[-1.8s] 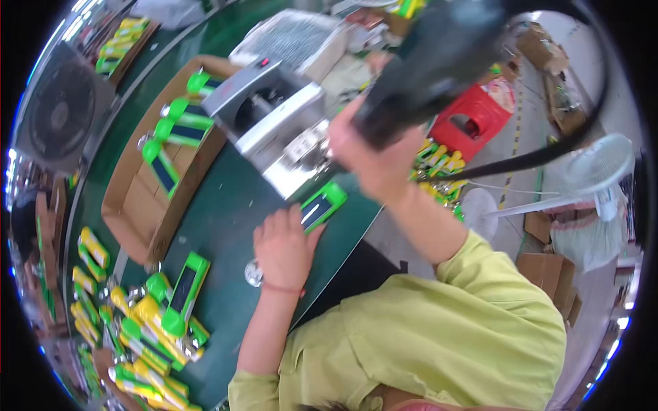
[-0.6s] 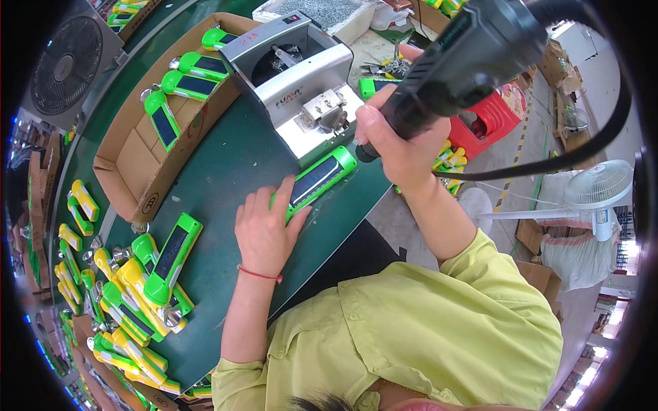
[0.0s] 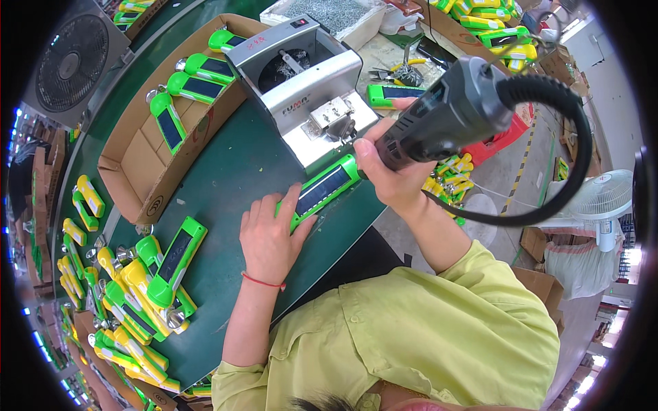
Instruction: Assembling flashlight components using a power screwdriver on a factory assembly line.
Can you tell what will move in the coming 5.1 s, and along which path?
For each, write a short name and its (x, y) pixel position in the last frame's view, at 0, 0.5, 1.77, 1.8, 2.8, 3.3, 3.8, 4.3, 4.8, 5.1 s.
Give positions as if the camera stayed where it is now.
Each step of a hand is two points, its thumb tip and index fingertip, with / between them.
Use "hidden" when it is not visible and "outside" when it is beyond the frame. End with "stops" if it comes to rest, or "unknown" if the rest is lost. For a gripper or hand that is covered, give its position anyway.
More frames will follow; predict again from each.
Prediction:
black corded power screwdriver: (440, 118) (443, 84) (393, 58) (387, 58) (451, 35) (459, 85) (435, 165) (412, 190) (446, 114) (422, 137)
green and yellow solar flashlight: (317, 193) (318, 195) (349, 183) (348, 183) (341, 173) (336, 176) (338, 173) (342, 181) (151, 136) (166, 101)
left hand: (308, 221)/(296, 187) (287, 237)/(276, 208) (334, 213)/(321, 184) (333, 213)/(321, 184) (316, 216)/(303, 184) (316, 214)/(305, 181) (320, 216)/(309, 183) (327, 214)/(318, 178) (127, 133)/(113, 116) (154, 84)/(138, 70)
right hand: (355, 145)/(382, 124) (364, 129)/(381, 82) (309, 128)/(333, 75) (307, 130)/(332, 76) (351, 73)/(396, 29) (354, 127)/(391, 51) (326, 188)/(354, 125) (332, 193)/(339, 165) (360, 170)/(390, 85) (353, 173)/(383, 106)

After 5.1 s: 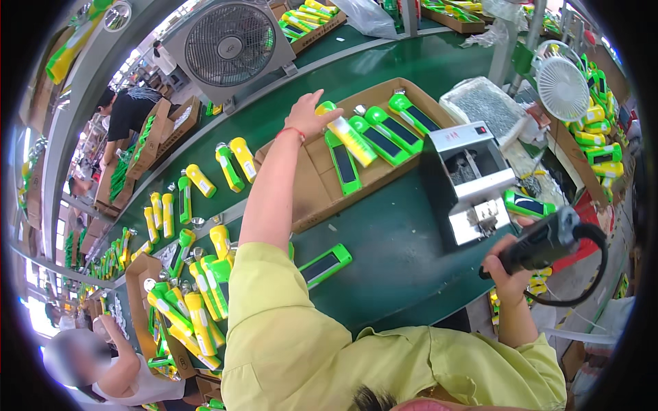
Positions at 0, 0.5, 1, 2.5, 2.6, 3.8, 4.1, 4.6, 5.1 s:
black corded power screwdriver: (535, 247) (531, 245) (531, 253) (533, 193) (530, 192) (560, 188) (564, 196) (558, 180) (577, 235)
green and yellow solar flashlight: (317, 270) (317, 270) (317, 270) (432, 273) (432, 272) (439, 269) stops
green and yellow solar flashlight: (228, 167) (226, 163) (228, 255) (239, 275) stops
yellow and green solar flashlight: (244, 158) (241, 158) (254, 260) (268, 278) stops
left hand: (335, 113)/(319, 92) (251, 163)/(232, 166) (264, 283)/(241, 267) (456, 281)/(456, 256) (457, 281)/(455, 255) (443, 281)/(442, 257) (433, 280)/(432, 259) (439, 278)/(444, 254) (469, 281)/(465, 276)
right hand: (485, 258)/(519, 217) (480, 250)/(508, 217) (480, 265)/(514, 222) (490, 219)/(516, 176) (488, 219)/(514, 178) (507, 202)/(530, 186) (503, 207)/(528, 188) (509, 201)/(530, 176) (521, 258)/(543, 197)

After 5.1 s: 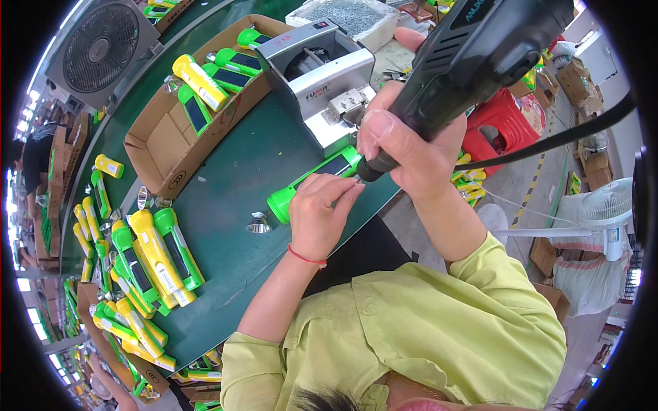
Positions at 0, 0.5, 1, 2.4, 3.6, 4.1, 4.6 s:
black corded power screwdriver: (463, 70) (470, 82) (427, 89) (384, 27) (412, 70) (425, 34) (443, 84)
green and yellow solar flashlight: (314, 183) (315, 184) (321, 184) (352, 172) (358, 170) (362, 161) (356, 164)
left hand: (357, 189)/(349, 185) (359, 193)/(348, 172) (303, 214)/(290, 189) (329, 211)/(321, 180) (335, 204)/(327, 177) (338, 199)/(330, 171) (337, 197)/(330, 168)
right hand: (368, 120)/(386, 43) (374, 128)/(405, 91) (355, 128)/(378, 105) (331, 74)/(351, 40) (340, 107)/(369, 66) (358, 65)/(389, 21) (352, 128)/(380, 70)

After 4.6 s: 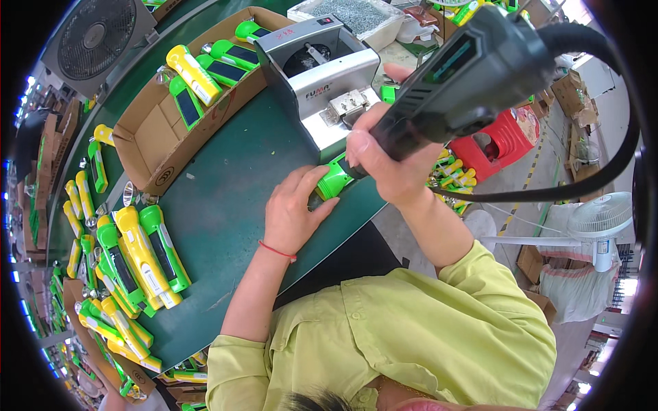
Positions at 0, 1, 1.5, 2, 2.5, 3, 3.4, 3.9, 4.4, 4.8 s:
black corded power screwdriver: (454, 92) (408, 131) (403, 122) (416, 131) (407, 140) (409, 141) (416, 124) (431, 135) (441, 117) (460, 102)
green and yellow solar flashlight: (194, 75) (194, 75) (194, 75) (200, 90) (197, 84) stops
green and yellow solar flashlight: (352, 166) (347, 174) (146, 133) (152, 139) stops
green and yellow solar flashlight: (98, 166) (98, 166) (98, 166) (98, 166) (98, 166) (86, 139) (161, 208) (187, 240) stops
yellow and green solar flashlight: (104, 135) (104, 135) (104, 135) (104, 135) (104, 135) (86, 120) (175, 217) (209, 238) (328, 192) (321, 199)
left hand: (331, 201)/(325, 170) (331, 204)/(322, 168) (121, 119)/(138, 109) (197, 67)/(192, 50) (116, 133)/(99, 131) (109, 124)/(100, 138) (209, 228)/(183, 214) (232, 232)/(243, 215) (353, 204)/(341, 176) (367, 200)/(349, 184)
right hand: (356, 131)/(389, 72) (339, 164)/(371, 112) (347, 163)/(375, 102) (351, 156)/(375, 103) (347, 164)/(359, 132) (344, 160)/(363, 130) (355, 152)/(381, 99) (386, 156)/(401, 107) (413, 123)/(415, 108) (419, 116)/(429, 104)

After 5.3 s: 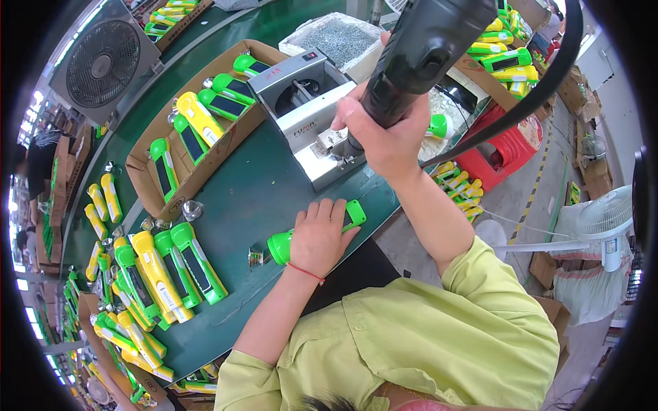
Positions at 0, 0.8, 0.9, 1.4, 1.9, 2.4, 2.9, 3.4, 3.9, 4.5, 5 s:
black corded power screwdriver: (419, 57) (382, 94) (376, 100) (397, 99) (398, 137) (369, 122) (420, 61) (414, 87) (441, 120) (411, 128) (450, 85)
yellow and green solar flashlight: (317, 232) (316, 232) (315, 232) (317, 232) (313, 233) (315, 231) (317, 203) (317, 205) (318, 206) (318, 206) (339, 197)
left hand: (354, 230)/(341, 202) (353, 227)/(340, 202) (352, 227)/(339, 203) (355, 230)/(342, 203) (357, 228)/(343, 202) (304, 251)/(293, 222) (306, 230)/(293, 202) (305, 228)/(293, 199) (305, 229)/(294, 201) (303, 242)/(287, 204) (316, 238)/(305, 209)
right hand: (339, 108)/(375, 63) (332, 134)/(352, 88) (331, 147)/(352, 101) (335, 156)/(353, 116) (335, 176)/(361, 137) (332, 170)/(354, 129) (339, 104)/(371, 76) (348, 130)/(371, 96) (359, 154)/(387, 131) (351, 163)/(378, 118) (368, 118)/(407, 58)

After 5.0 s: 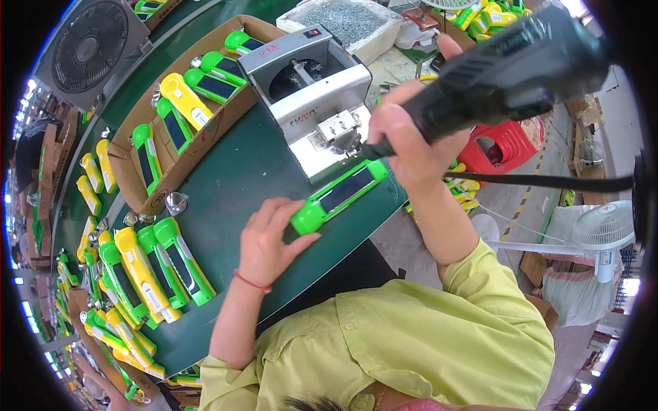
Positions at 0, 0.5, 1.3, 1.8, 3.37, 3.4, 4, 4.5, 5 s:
black corded power screwdriver: (483, 84) (414, 63) (358, 102) (470, 61) (423, 182) (420, 180) outside (565, 42) (418, 157)
yellow and green solar flashlight: (340, 195) (353, 190) (360, 186) (359, 185) (360, 181) (359, 181) (266, 229) (148, 142) (185, 129)
left hand: (311, 236)/(300, 204) (334, 227)/(319, 195) (338, 225)/(321, 200) (335, 223)/(321, 196) (342, 225)/(326, 191) (343, 224)/(327, 190) (245, 252)/(231, 207) (125, 114)/(130, 109) (103, 156)/(93, 155)
right hand: (384, 110)/(434, 45) (338, 125)/(363, 83) (306, 161)/(331, 105) (370, 90)/(422, 45) (344, 202)/(373, 167) (342, 201)/(365, 177) (380, 0)/outside (526, 60)/(540, 47) (354, 183)/(396, 106)

